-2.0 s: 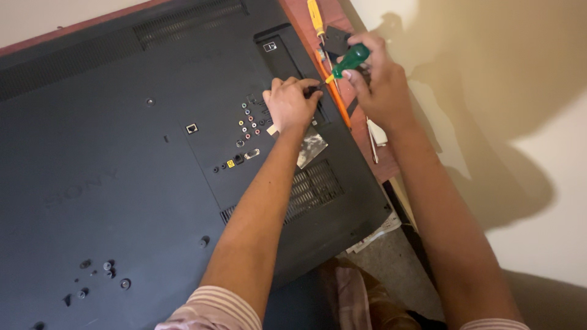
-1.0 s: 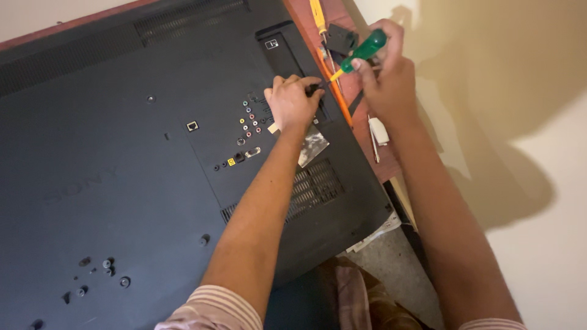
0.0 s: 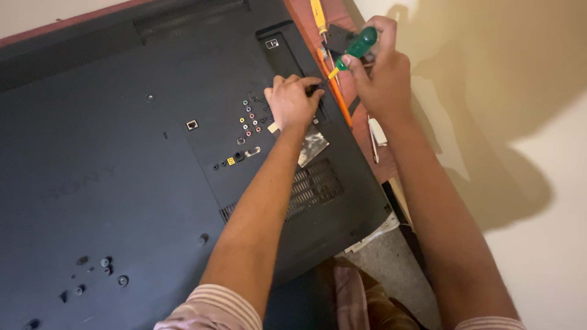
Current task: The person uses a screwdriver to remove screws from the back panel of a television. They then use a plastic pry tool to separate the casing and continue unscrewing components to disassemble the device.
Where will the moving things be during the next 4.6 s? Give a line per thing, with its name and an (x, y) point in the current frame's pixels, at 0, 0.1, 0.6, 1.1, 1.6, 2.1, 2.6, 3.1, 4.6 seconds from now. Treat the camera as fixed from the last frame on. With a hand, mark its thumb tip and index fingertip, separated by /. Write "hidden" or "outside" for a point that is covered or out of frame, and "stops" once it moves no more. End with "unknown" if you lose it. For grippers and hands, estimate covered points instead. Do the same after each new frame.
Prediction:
green and yellow screwdriver: (342, 63) (342, 64) (341, 62) (344, 67) (351, 71) (356, 71) (368, 66) (357, 68) (351, 71)
right hand: (347, 55)/(372, 29) (345, 55)/(373, 27) (358, 36)/(366, 21) (351, 46)/(367, 38) (367, 78)/(365, 61) (373, 72)/(363, 62) (410, 66)/(403, 68) (369, 69)/(374, 56) (358, 58)/(364, 53)

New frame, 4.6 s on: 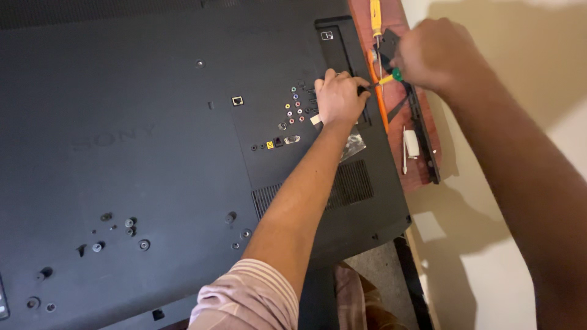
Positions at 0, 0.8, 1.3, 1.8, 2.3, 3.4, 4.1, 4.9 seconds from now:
green and yellow screwdriver: (393, 77) (403, 77) (403, 79) (401, 81) (488, 148) (298, 268) (413, 269) (401, 266)
small black screw: hidden hidden hidden hidden hidden (275, 279) (351, 223) hidden
left hand: (370, 93)/(369, 82) (369, 93)/(368, 82) (369, 94)/(368, 83) (369, 93)/(367, 82) (355, 75)/(355, 70) (260, 267)/(268, 252) (347, 225)/(349, 216) (355, 208)/(357, 197)
right hand: (404, 66)/(411, 62) (415, 81)/(413, 63) (418, 83)/(415, 67) (415, 72)/(419, 80) (508, 161)/(489, 153) (286, 295)/(303, 259) (396, 284)/(406, 270) (389, 280)/(399, 263)

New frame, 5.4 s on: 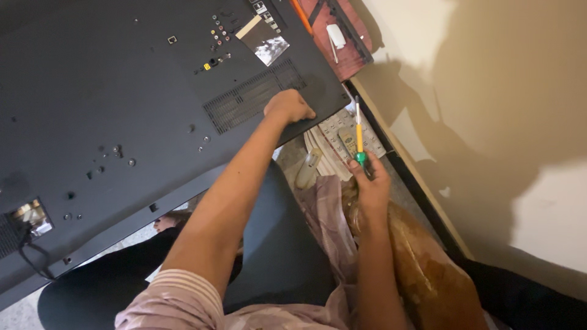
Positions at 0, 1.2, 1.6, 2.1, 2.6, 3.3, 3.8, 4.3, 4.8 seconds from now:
green and yellow screwdriver: (360, 148) (354, 151) (351, 145) (350, 124) (352, 124) (346, 114) (349, 117) (351, 109) (349, 108)
left hand: (313, 117)/(305, 111) (310, 115)/(311, 113) (312, 119)/(313, 116) (315, 124)/(315, 111) (318, 126)/(319, 114) (322, 123)/(319, 109) (325, 123)/(320, 109) stops
right hand: (352, 163)/(359, 151) (346, 164)/(353, 152) (353, 166)/(362, 141) (363, 135)/(360, 120) (366, 135)/(361, 118) (357, 125)/(370, 119) (362, 121)/(370, 119) (365, 105)/(356, 101) (362, 120)/(353, 99)

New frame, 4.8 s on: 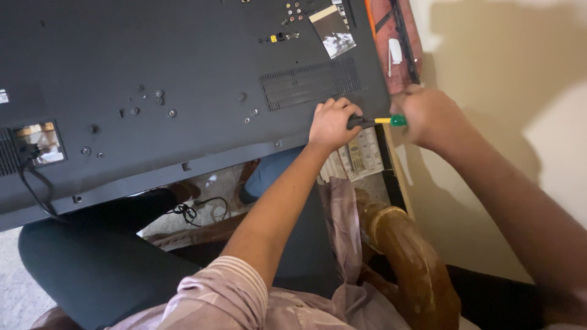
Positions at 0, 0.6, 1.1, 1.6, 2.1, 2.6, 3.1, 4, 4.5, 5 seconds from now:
green and yellow screwdriver: (391, 120) (392, 118) (391, 120) (428, 110) (428, 159) (407, 158) (413, 158) (355, 131) (352, 133) (341, 139)
left hand: (360, 129)/(360, 114) (359, 128)/(359, 114) (359, 128)/(360, 114) (362, 121)/(362, 118) (319, 83)/(321, 83) (114, 83)/(108, 73) (142, 108)/(136, 101) (298, 180)/(300, 161) (294, 181)/(294, 161) (284, 178)/(287, 169)
right hand: (400, 134)/(397, 113) (402, 117)/(401, 114) (406, 117)/(396, 110) (429, 130)/(436, 106) (425, 174)/(436, 156) (408, 172)/(415, 159) (414, 172)/(421, 159) (309, 171)/(326, 159) (306, 173)/(326, 161) (302, 181)/(323, 165)

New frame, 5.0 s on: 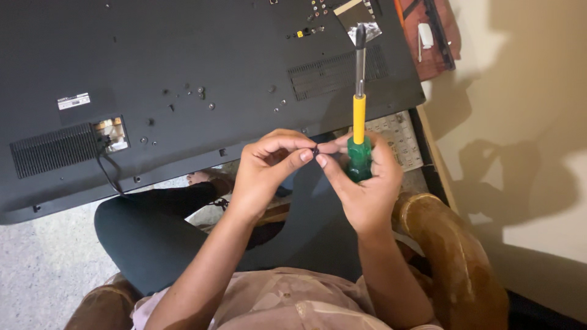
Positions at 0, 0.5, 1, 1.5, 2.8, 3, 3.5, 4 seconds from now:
green and yellow screwdriver: (360, 114) (356, 116) (365, 110) (353, 108) (360, 121) (352, 122) stops
small black screw: (316, 151) (317, 153) (326, 150) (321, 149) (324, 160) stops
left hand: (307, 155)/(310, 147) (310, 159)/(311, 148) (317, 155)/(313, 150) (308, 156)/(308, 151) (316, 163)/(313, 158) (317, 162)/(315, 157) (315, 167)/(314, 160) (315, 169)/(315, 161)
right hand: (323, 157)/(342, 140) (323, 158)/(340, 144) (331, 155)/(345, 140) (327, 151)/(339, 140) (330, 163)/(344, 147) (328, 164)/(341, 148) (327, 172)/(342, 152) (328, 171)/(343, 154)

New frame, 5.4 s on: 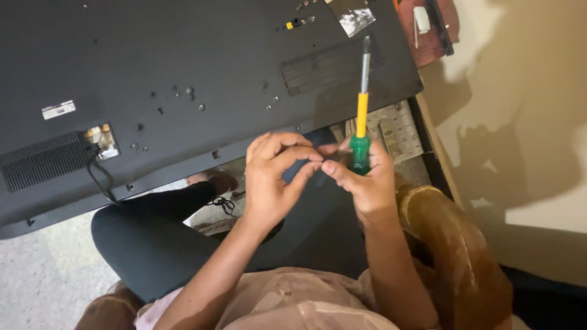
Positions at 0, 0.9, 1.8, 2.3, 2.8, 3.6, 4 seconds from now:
green and yellow screwdriver: (362, 116) (422, 96) (424, 90) (398, 91) (418, 93) (212, 34) (217, 21)
small black screw: (323, 159) (369, 125) (393, 111) hidden hidden hidden hidden
left hand: (316, 165)/(313, 157) (364, 127)/(363, 122) (371, 116)/(373, 90) (366, 128)/(370, 106) (376, 120)/(383, 104) (176, 99)/(167, 79) (186, 120)/(172, 94)
right hand: (327, 162)/(342, 151) (376, 128)/(394, 121) (394, 114)/(409, 105) (394, 117)/(405, 104) (405, 117)/(417, 109) (219, 53)/(225, 48) (214, 30)/(222, 31)

